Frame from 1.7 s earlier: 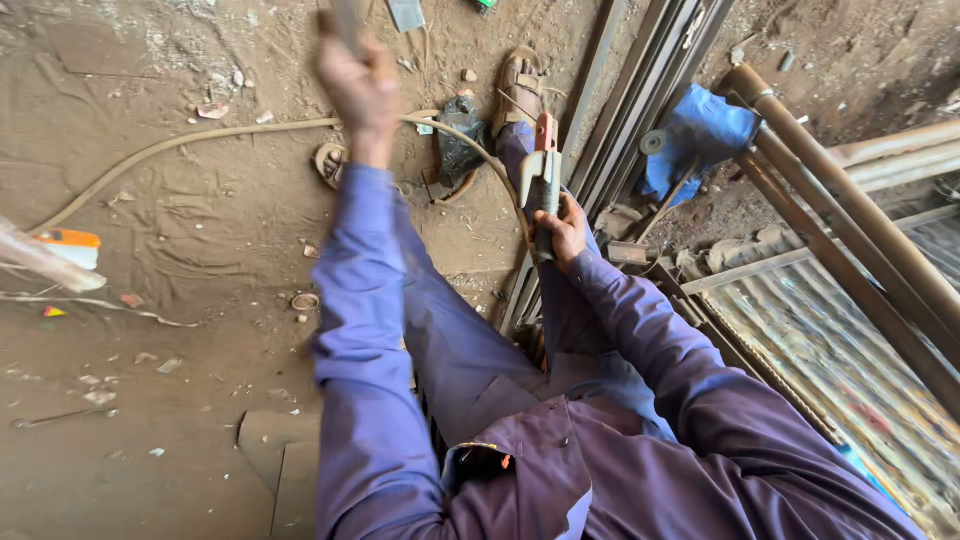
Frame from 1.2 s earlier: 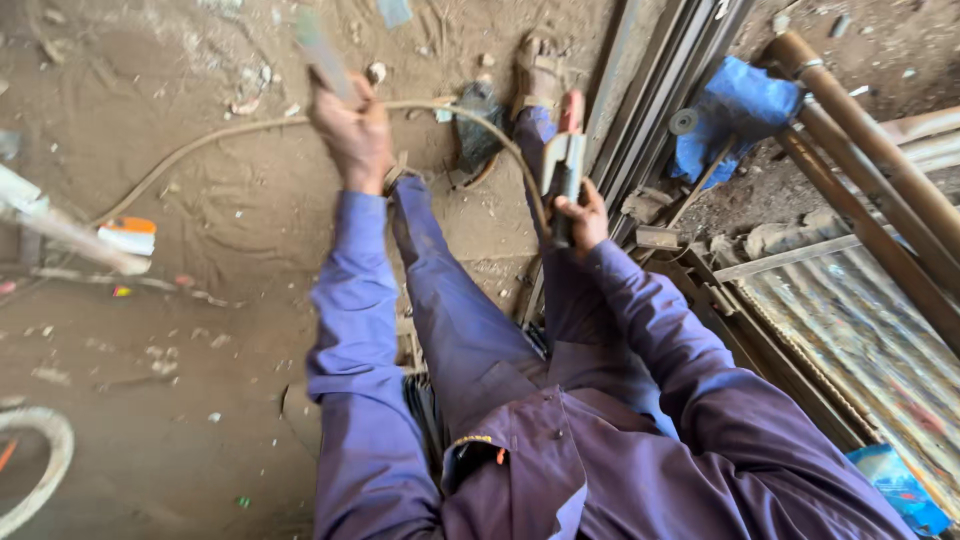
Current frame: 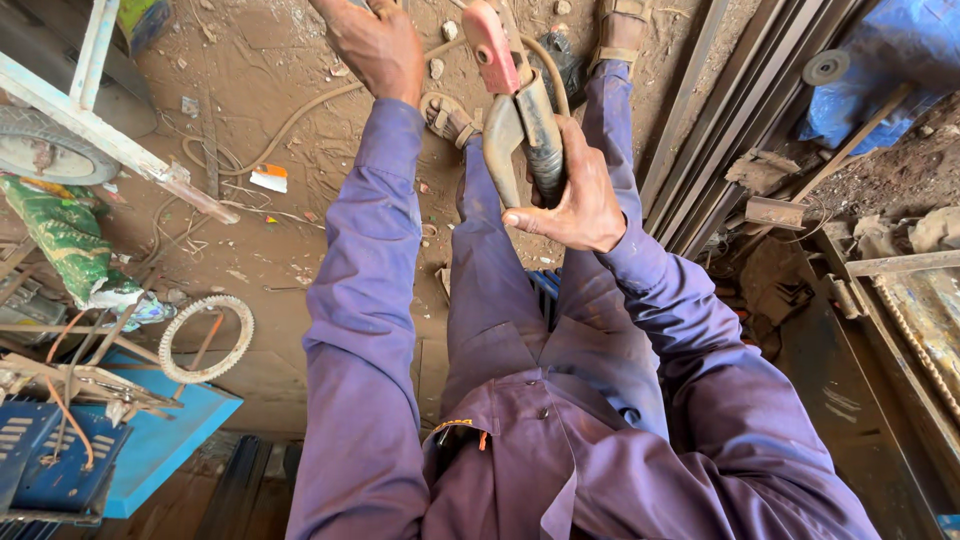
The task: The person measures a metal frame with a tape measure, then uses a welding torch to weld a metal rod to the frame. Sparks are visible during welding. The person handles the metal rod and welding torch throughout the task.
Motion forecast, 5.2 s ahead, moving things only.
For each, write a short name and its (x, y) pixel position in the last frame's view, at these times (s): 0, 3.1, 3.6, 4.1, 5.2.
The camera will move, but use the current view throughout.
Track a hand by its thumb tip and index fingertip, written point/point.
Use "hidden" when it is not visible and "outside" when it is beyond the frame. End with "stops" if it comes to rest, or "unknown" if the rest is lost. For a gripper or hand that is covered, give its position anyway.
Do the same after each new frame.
welding electrode holder with red tip and cable: (525, 102) (565, 101) (642, 97) (639, 96) (682, 30)
right hand: (503, 220)/(539, 123) (524, 202)/(556, 108) (583, 159)/(624, 95) (594, 156)/(623, 123) (604, 127)/(616, 113)

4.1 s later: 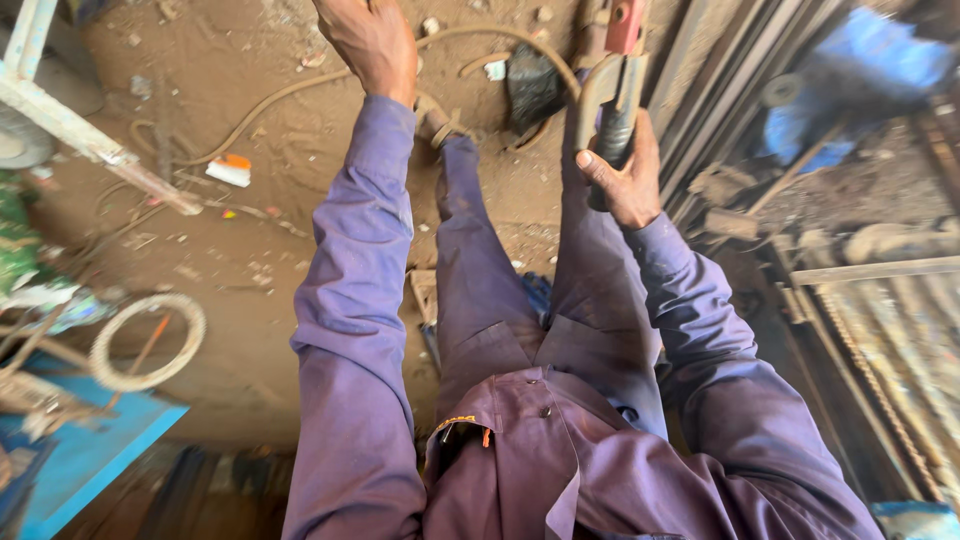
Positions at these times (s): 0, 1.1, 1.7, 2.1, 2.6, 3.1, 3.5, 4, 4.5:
welding electrode holder with red tip and cable: (619, 99) (659, 39) outside outside outside stops
right hand: (578, 152)/(606, 121) (586, 128)/(598, 114) (650, 21)/(663, 7) unknown

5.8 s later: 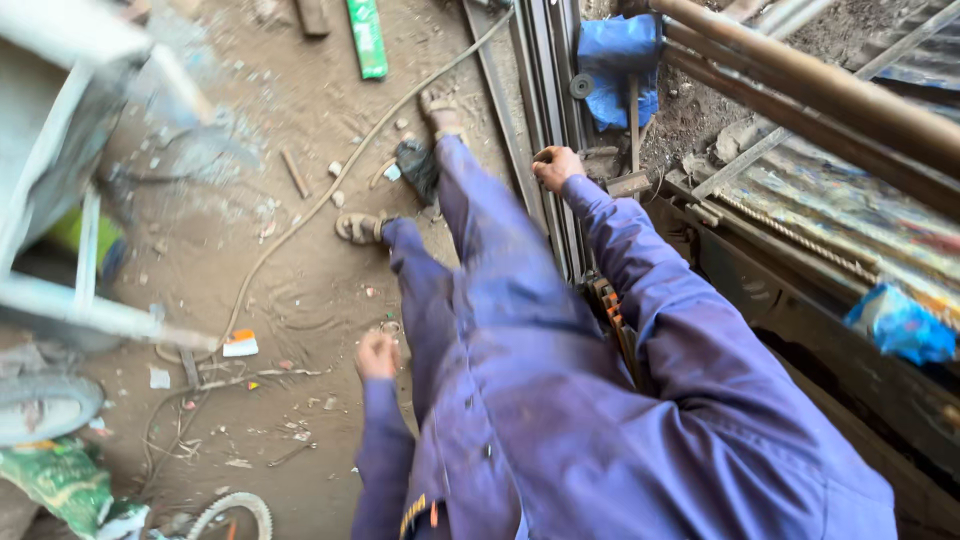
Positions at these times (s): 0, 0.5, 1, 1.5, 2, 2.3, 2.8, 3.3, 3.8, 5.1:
welding electrode holder with red tip and cable: hidden hidden hidden (522, 44) (469, 121) (444, 147) (477, 159) (504, 64) outside outside
left hand: (392, 331)/(386, 326) (437, 351)/(430, 358) (445, 336)/(441, 337) (314, 365)/(308, 372) (323, 269)/(308, 286) (325, 263)/(310, 278) (296, 261)/(268, 271) (238, 268)/(217, 284) (275, 269)/(247, 289) (343, 257)/(337, 259)

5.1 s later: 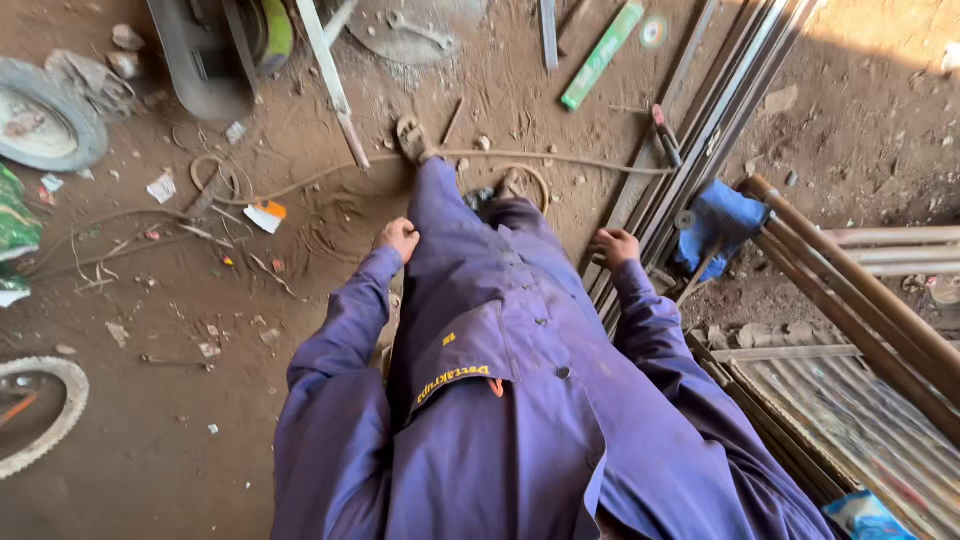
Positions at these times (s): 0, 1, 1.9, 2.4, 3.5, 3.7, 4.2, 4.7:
left hand: (425, 233)/(417, 230) (432, 304)/(455, 273) (509, 276)/(548, 244) (459, 234)/(492, 205) (475, 394)/(471, 372) (575, 417)/(563, 395) (623, 489)/(632, 459) (570, 456)/(540, 409)
right hand: (596, 229)/(594, 228) (572, 222)/(570, 224) (629, 279)/(628, 281) (632, 273)/(631, 276) (621, 252)/(624, 256) (632, 264)/(629, 264) (658, 220)/(657, 218) (560, 379)/(523, 375)

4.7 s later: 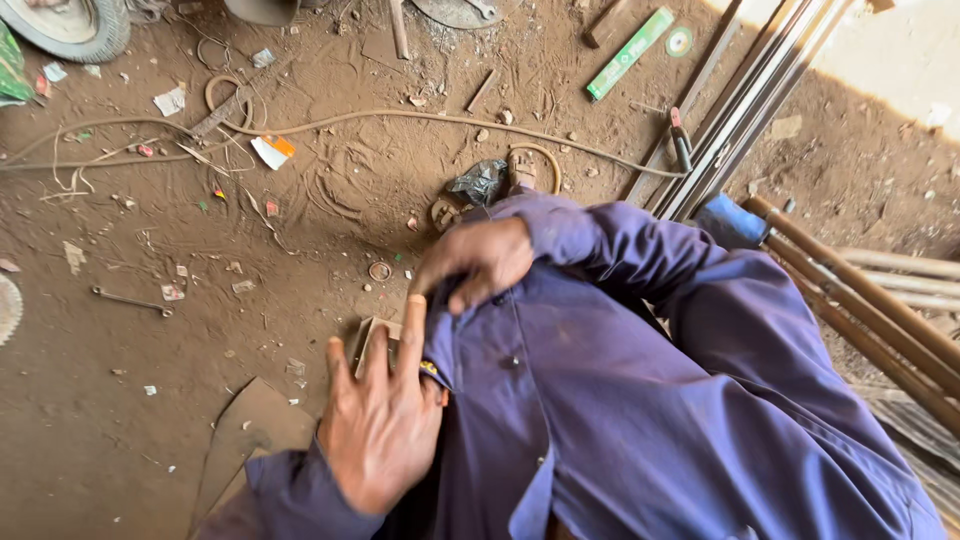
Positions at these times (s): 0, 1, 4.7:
tape measure: hidden (371, 438) (487, 156)
left hand: (446, 377)/(424, 321) (363, 436)/(363, 422) (490, 143)/(488, 147)
right hand: (461, 305)/(422, 294) (448, 322)/(427, 308) unknown

